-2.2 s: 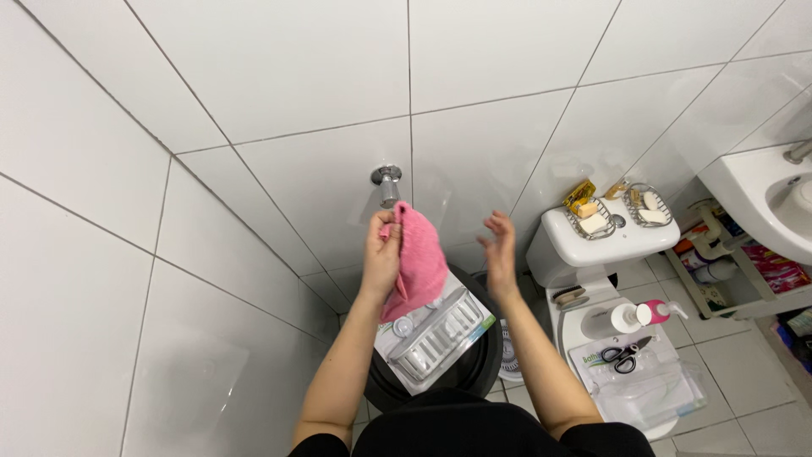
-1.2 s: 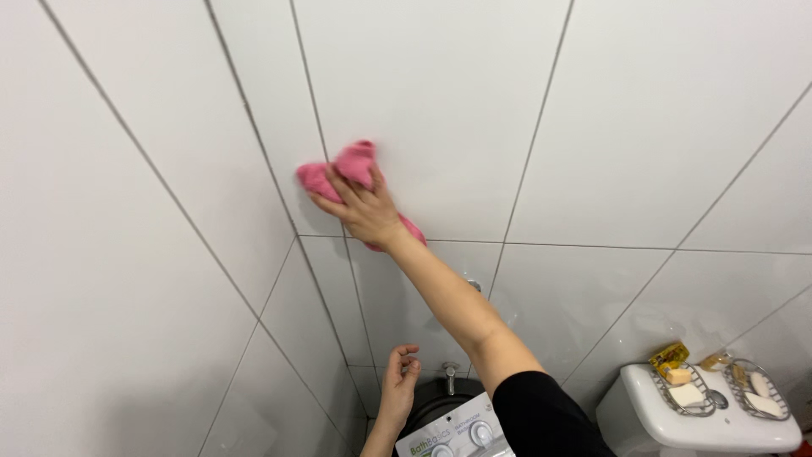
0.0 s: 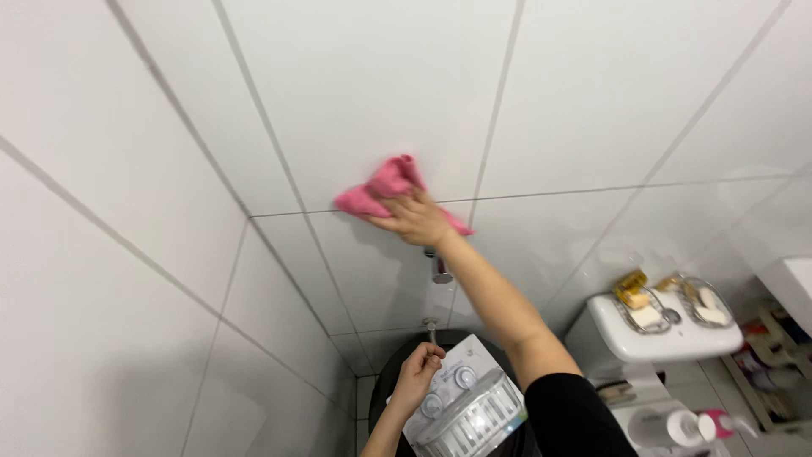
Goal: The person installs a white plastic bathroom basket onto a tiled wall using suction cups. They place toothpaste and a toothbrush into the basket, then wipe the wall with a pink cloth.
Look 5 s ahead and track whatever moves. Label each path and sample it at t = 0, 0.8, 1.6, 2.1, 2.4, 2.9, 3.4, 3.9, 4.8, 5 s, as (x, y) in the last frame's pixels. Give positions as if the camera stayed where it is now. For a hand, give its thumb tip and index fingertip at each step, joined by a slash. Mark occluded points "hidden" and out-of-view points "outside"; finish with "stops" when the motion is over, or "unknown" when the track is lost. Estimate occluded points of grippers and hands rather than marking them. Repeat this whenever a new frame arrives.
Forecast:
pink cloth: (391, 190) (525, 405) outside outside outside outside (680, 436) stops
packaged white plastic basket: (464, 406) (464, 406) (464, 406) (464, 406) (464, 406) (464, 406) (464, 406) (469, 385) (507, 398) (491, 421)
left hand: (439, 356)/(444, 356) (479, 433)/(482, 433) outside outside outside outside outside (495, 443)/(476, 400) (494, 449)/(477, 389) (485, 451)/(469, 388)
right hand: (397, 214)/(368, 211) (537, 401)/(551, 376) outside outside outside outside outside outside (540, 436)/(534, 439) (535, 426)/(534, 423)

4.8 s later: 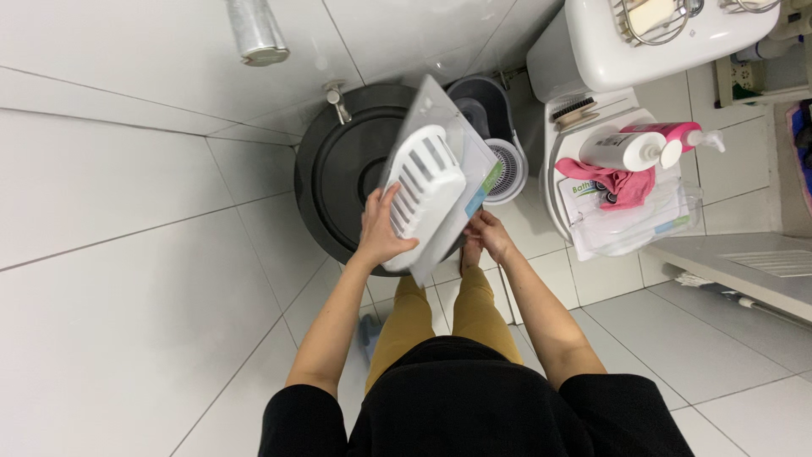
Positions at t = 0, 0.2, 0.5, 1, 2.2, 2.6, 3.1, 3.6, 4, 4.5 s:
packaged white plastic basket: (438, 182) (418, 208) (436, 213) (432, 203) (437, 201) (438, 195) (431, 192) (418, 189) (409, 192) (415, 198)
left hand: (414, 243)/(395, 183) (399, 252)/(386, 183) (379, 232)/(400, 202) (363, 209)/(380, 211) (370, 214)/(365, 214) (371, 216)/(368, 201) (358, 247)/(347, 235) (345, 247)/(345, 245) (329, 225)/(328, 225) (343, 233)/(336, 229)
right hand: (472, 214)/(466, 215) (467, 207)/(468, 201) (484, 226)/(477, 212) (480, 225)/(478, 213) (470, 232)/(472, 225) (469, 230)/(473, 220) (462, 248)/(488, 227) (421, 263)/(437, 225) (384, 252)/(385, 230) (347, 238)/(333, 214)

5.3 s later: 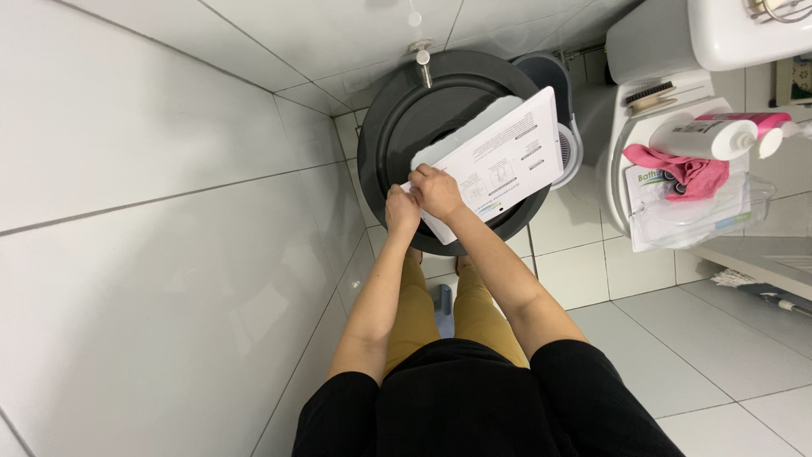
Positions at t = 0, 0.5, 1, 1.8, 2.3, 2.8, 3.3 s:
packaged white plastic basket: (485, 163) (485, 163) (488, 162) (499, 167) (490, 169) (475, 175) (469, 185)
left hand: (412, 193)/(404, 193) (399, 194)/(403, 189) (405, 178)/(411, 180) (417, 175)/(422, 177) (409, 166)/(415, 168) (380, 170)/(387, 171) (376, 206)/(375, 202)
right hand: (415, 191)/(413, 182) (417, 198)/(414, 172) (423, 215)/(432, 194) (420, 186)/(442, 192) (433, 179)/(439, 184) (449, 227)/(438, 229) (405, 233)/(409, 242)

